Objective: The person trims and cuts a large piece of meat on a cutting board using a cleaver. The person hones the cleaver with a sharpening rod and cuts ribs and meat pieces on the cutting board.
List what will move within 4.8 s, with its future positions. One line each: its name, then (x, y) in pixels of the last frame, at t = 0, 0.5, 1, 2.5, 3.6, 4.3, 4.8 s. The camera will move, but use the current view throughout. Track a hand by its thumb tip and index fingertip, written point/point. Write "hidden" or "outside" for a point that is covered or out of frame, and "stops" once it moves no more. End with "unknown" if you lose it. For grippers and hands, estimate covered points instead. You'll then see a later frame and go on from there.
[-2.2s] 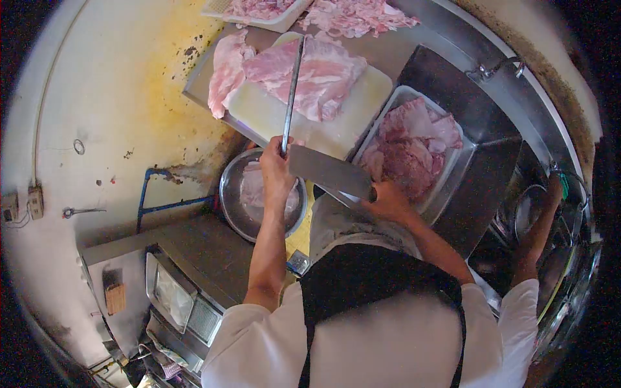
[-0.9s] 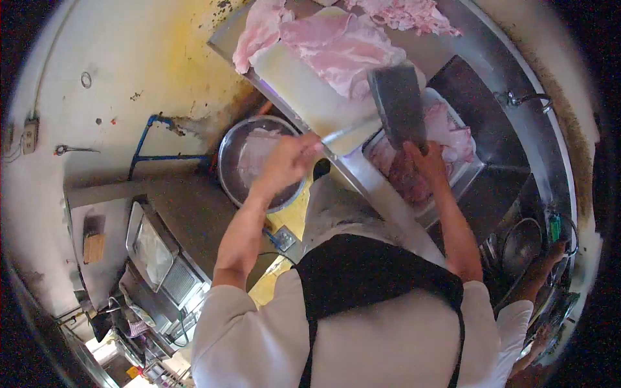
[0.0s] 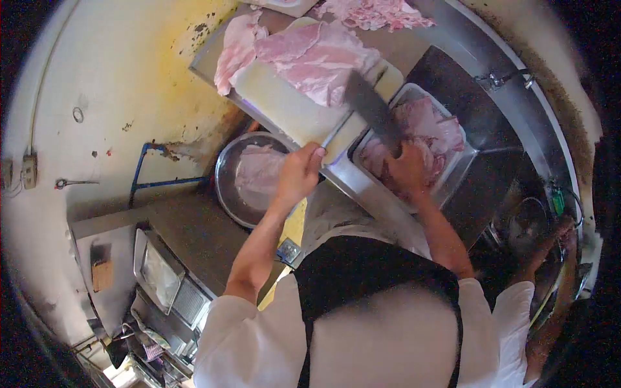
steel cleaver: (373, 110) (378, 138) (334, 161) (456, 140) (400, 103) (354, 139) (334, 107)
sharpening rod: (345, 116) (269, 83) (286, 79) (412, 40) (448, 53) stops
large slab of pork ribs: (318, 61) (318, 61) (318, 61) (318, 61) (307, 77) (302, 79) (296, 80)
left hand: (323, 151)/(321, 155) (265, 133)/(271, 140) (298, 126)/(291, 132) (389, 50)/(385, 46) (341, 73)/(342, 63) (282, 95)/(269, 81) (285, 98)/(277, 79)
right hand: (381, 153)/(398, 144) (392, 173)/(404, 158) (367, 193)/(378, 183) (449, 167)/(457, 173) (409, 150)/(412, 146) (370, 181)/(370, 175) (341, 139)/(343, 141)

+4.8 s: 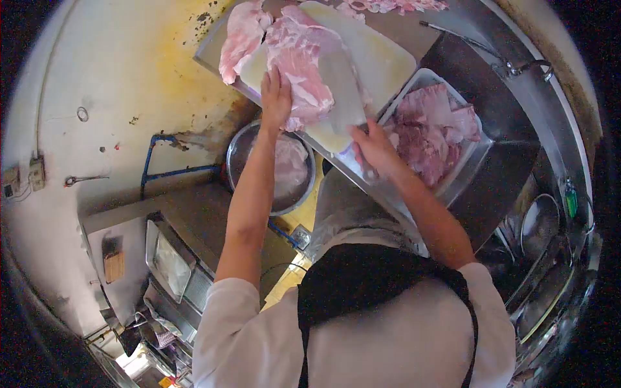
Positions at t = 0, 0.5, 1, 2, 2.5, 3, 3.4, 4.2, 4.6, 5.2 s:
steel cleaver: (343, 94) (377, 133) (341, 92) (316, 104) (331, 105) (314, 112) (310, 100) (313, 90) (310, 66) (304, 78)
large slab of pork ribs: (303, 66) (312, 60) (310, 57) (302, 67) (307, 58) (313, 57) (313, 56) (315, 51) stops
left hand: (292, 85)/(282, 66) (318, 102)/(309, 90) (299, 98)/(300, 97) (270, 84)/(282, 82) (298, 81)/(294, 69) (282, 74)/(288, 72) (271, 75)/(277, 77) (277, 70)/(281, 72) (267, 71)/(273, 72) (257, 74)/(263, 69)
right hand: (350, 128)/(352, 130) (382, 179)/(382, 171) (342, 124)/(343, 121) (305, 141)/(314, 137) (328, 143)/(333, 143) (318, 147)/(320, 145) (310, 129)/(315, 128) (318, 120)/(321, 118) (315, 94)/(319, 93) (311, 104)/(316, 99)

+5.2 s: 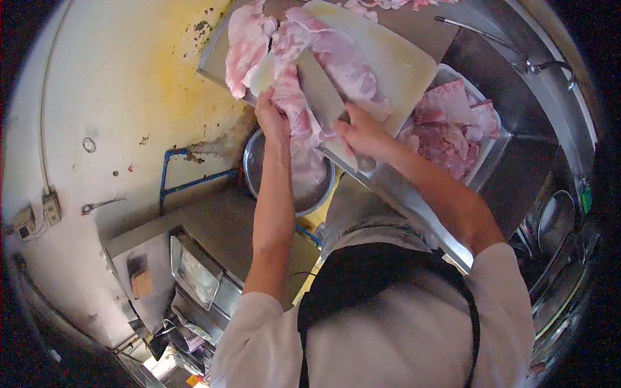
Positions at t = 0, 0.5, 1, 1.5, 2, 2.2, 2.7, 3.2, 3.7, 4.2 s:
steel cleaver: (321, 93) (328, 133) (302, 177) (292, 107) (294, 71) (279, 106) (257, 104) (344, 142) (341, 149) (327, 138)
large slab of pork ribs: (325, 60) (329, 71) (315, 84) (316, 78) (315, 81) (309, 83) (305, 87) (305, 87) (315, 80) (318, 76)
fatty strip of pork: hidden hidden (272, 101) (276, 93) (259, 86) (249, 83) (218, 73) (245, 46) stops
left hand: (269, 89)/(274, 82) (289, 117)/(277, 106) (263, 103)/(261, 93) (258, 99)/(258, 88) (241, 95)/(243, 87) (228, 90)/(229, 84) (193, 81)/(193, 73) (294, 118)/(295, 110) (303, 125)/(302, 121) (291, 117)/(293, 120)
right hand: (332, 123)/(335, 114) (341, 179)/(346, 167) (313, 210)/(323, 197) (288, 145)/(297, 133) (284, 104)/(293, 97) (276, 138)/(287, 125) (260, 140)/(268, 131) (339, 195)/(348, 185) (353, 197)/(361, 181) (346, 181)/(346, 167)

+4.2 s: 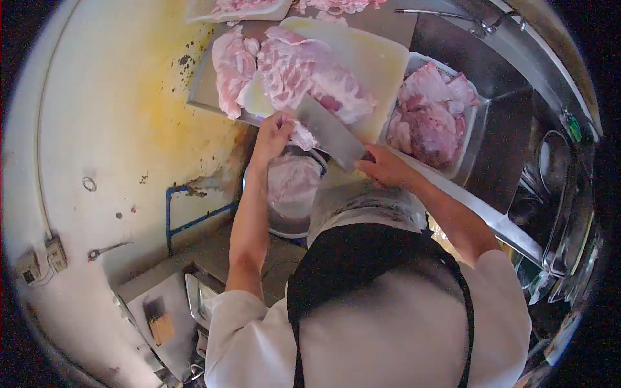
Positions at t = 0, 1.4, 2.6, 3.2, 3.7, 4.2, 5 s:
steel cleaver: (330, 132) (378, 154) (375, 81) (359, 111) (341, 90) (351, 110) (351, 132)
large slab of pork ribs: (310, 79) (308, 84) (322, 68) (321, 72) stops
left hand: (291, 122)/(294, 125) (298, 123)/(303, 122) (348, 91)/(347, 92) (322, 91)/(323, 93) (311, 101)/(314, 100) (304, 110)/(302, 119) (294, 119)/(297, 126)
right hand: (357, 166)/(352, 156) (400, 190)/(398, 182) (386, 121)/(386, 110) (373, 151)/(373, 141) (357, 134)/(358, 121) (380, 148)/(381, 131) (376, 160)/(372, 143)

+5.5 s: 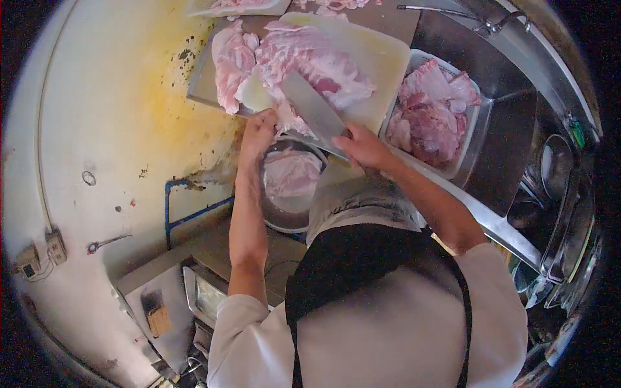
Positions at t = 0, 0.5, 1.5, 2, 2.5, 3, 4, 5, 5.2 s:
steel cleaver: (313, 109) (341, 148) (360, 87) (347, 81) (330, 109) (343, 109) (383, 117) (377, 35) (391, 28)
small pork trimming: (286, 116) (252, 116) hidden hidden hidden hidden hidden hidden hidden
left hand: (274, 114)/(278, 124) (245, 107)/(249, 115) (274, 71)/(269, 64) (272, 72)/(272, 63) (274, 71)/(272, 66) (314, 74)/(312, 74) (324, 75)/(327, 59) (346, 73)/(349, 66) (349, 53)/(348, 47)
right hand: (334, 141)/(334, 136) (374, 177)/(373, 166) (366, 124)/(366, 125) (345, 116)/(347, 117) (320, 150)/(324, 148) (340, 151)/(345, 152) (378, 164)/(388, 160) (387, 70)/(394, 66) (403, 67)/(397, 64)

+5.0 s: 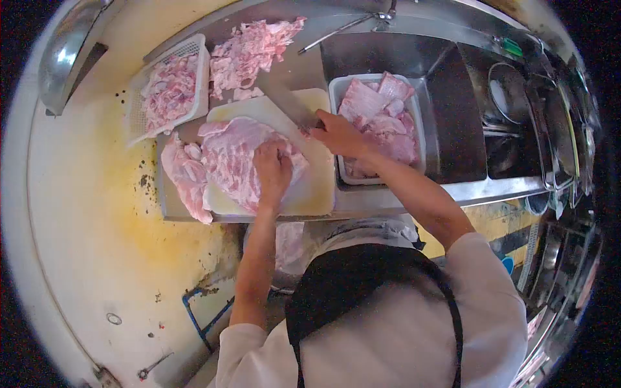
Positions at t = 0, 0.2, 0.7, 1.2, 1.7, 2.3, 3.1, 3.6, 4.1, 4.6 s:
steel cleaver: (289, 103) (296, 92) (345, 146) (346, 174) (349, 182) (280, 172) (331, 166) (311, 147) (245, 140) (229, 131)
large slab of pork ribs: (247, 160) (248, 163) (253, 166) (260, 161) (256, 161) (186, 139) (256, 140) (261, 142) stops
left hand: (281, 152)/(280, 144) (274, 134)/(271, 127) (202, 109)/(192, 107) (213, 132)/(203, 125) (213, 140)/(204, 139) (129, 152)/(124, 123) (225, 129)/(219, 124) (235, 124)/(230, 122) (236, 132)/(226, 134) (236, 133)/(226, 131)
right hand: (312, 132)/(317, 122) (322, 124)/(318, 121) (369, 188)/(369, 172) (364, 214)/(370, 202) (367, 222)/(374, 210) (314, 205)/(312, 186) (358, 206)/(362, 187) (338, 195)/(341, 185) (274, 165)/(274, 149) (254, 148)/(256, 136)

